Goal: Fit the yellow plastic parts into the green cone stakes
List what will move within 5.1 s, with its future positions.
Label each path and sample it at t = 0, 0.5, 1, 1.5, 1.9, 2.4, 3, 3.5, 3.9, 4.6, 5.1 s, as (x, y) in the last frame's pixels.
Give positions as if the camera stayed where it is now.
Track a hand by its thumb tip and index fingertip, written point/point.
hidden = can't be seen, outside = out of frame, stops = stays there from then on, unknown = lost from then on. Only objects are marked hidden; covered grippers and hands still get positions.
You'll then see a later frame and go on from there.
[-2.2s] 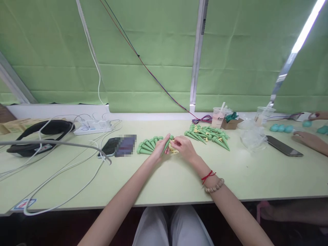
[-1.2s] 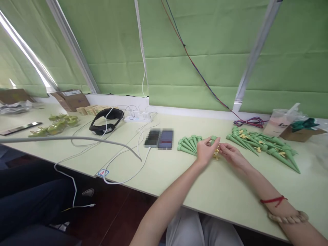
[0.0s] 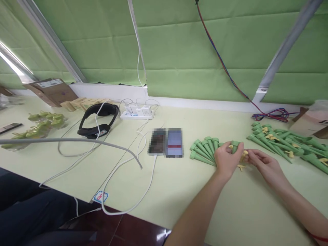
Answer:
green cone stake: (234, 147) (232, 145) (232, 144) (226, 146) (226, 146) (230, 150) (232, 153) (230, 154) (231, 148) (240, 150) (240, 157)
yellow plastic part: (245, 153) (243, 150) (244, 147) (241, 149) (242, 150) (241, 148) (240, 150) (239, 150) (242, 150) (247, 155) (250, 158)
left hand: (242, 144)/(239, 150) (241, 143)/(237, 149) (242, 143)/(234, 147) (241, 141)/(226, 139) (242, 142)/(225, 139) (235, 136)/(231, 145) (237, 137)/(232, 143) (231, 137)/(227, 145) (243, 143)/(238, 145) (255, 147)/(248, 146) (251, 144)/(255, 149)
right hand: (248, 153)/(243, 151) (244, 153)/(240, 150) (247, 150)/(237, 147) (248, 152)/(239, 147) (247, 150)/(236, 147) (244, 154)/(241, 147) (246, 152)/(241, 150) (243, 155)/(241, 150) (247, 154)/(238, 149) (245, 155)/(247, 158) (250, 155)/(243, 167)

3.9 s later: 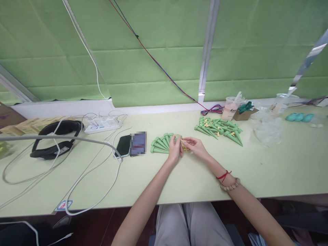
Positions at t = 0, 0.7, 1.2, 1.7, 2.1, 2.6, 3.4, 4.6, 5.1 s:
left hand: (180, 135)/(181, 138) (185, 136)/(187, 137) (181, 135)/(189, 138) (184, 140)/(186, 140) (179, 134)/(185, 139) (184, 137)/(184, 138) (183, 136)/(187, 142) (183, 137)/(185, 144) (181, 135)/(187, 138)
right hand: (183, 142)/(182, 140) (183, 143)/(186, 145) (183, 142)/(180, 151) (180, 148)/(179, 150) (182, 141)/(179, 146) (181, 144)/(181, 147) (182, 143)/(186, 146) (180, 148)/(183, 153) (183, 142)/(178, 150)

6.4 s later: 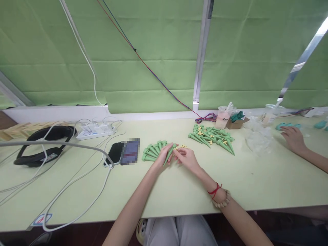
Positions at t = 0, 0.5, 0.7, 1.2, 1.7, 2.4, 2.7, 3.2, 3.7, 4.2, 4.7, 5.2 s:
green cone stake: (170, 152) (170, 152) (171, 152) (180, 139) (179, 147) (176, 150) (176, 150) (176, 147) (176, 149) (175, 147) (176, 148) (179, 148)
yellow plastic part: (175, 150) (176, 150) (176, 149) (185, 143) (183, 147) (181, 146) (181, 147) (179, 146) (180, 149) (178, 146) (179, 148) hidden
left hand: (173, 143)/(179, 145) (173, 144)/(175, 144) (174, 147)/(174, 142) (172, 143)/(174, 142) (175, 144)/(176, 143) (179, 149)/(176, 155) (179, 149)/(179, 153) (178, 148)/(179, 151) (179, 149)/(181, 152) (177, 146)/(179, 148) (178, 148)/(178, 154) (179, 151)/(180, 156)
right hand: (174, 151)/(173, 155) (175, 149)/(175, 150) (176, 148)/(176, 148) (184, 142)/(186, 142) (183, 145)/(184, 144) (180, 147)/(181, 144) (179, 148)/(181, 147) (182, 144)/(178, 148) (179, 148)/(183, 151) (179, 145)/(179, 149) (180, 145)/(179, 153) unknown

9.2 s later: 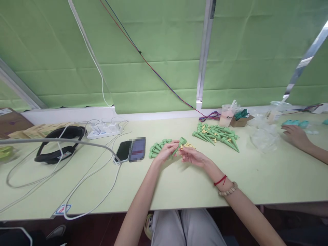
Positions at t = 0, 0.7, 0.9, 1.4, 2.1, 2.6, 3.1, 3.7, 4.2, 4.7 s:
right hand: (182, 147)/(179, 150) (181, 146)/(183, 151) (182, 146)/(182, 150) (181, 149)/(183, 155) (180, 149)/(181, 151) (182, 147)/(178, 151) (179, 149)/(180, 151) (183, 142)/(179, 148) (180, 148)/(180, 149) (181, 149)/(182, 151)

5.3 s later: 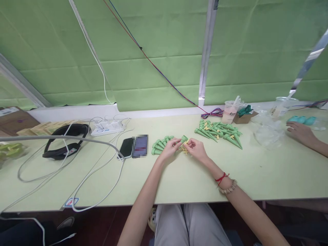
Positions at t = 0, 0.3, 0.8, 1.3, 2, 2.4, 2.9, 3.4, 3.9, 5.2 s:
left hand: (183, 143)/(184, 144) (184, 143)/(185, 146) (184, 144)/(185, 145) (185, 143)/(185, 147) (185, 148)/(186, 145) (183, 142)/(183, 140) (184, 142)/(184, 141) (184, 143)/(184, 141) (184, 142)/(185, 141) (183, 141)/(182, 138)
right hand: (183, 144)/(188, 147) (186, 140)/(182, 144) (184, 146)/(184, 148) (186, 143)/(184, 146) (183, 152)/(183, 150) (185, 143)/(185, 144) (185, 142)/(186, 143) (184, 144)/(187, 145) (186, 142)/(186, 143) (187, 140)/(185, 142)

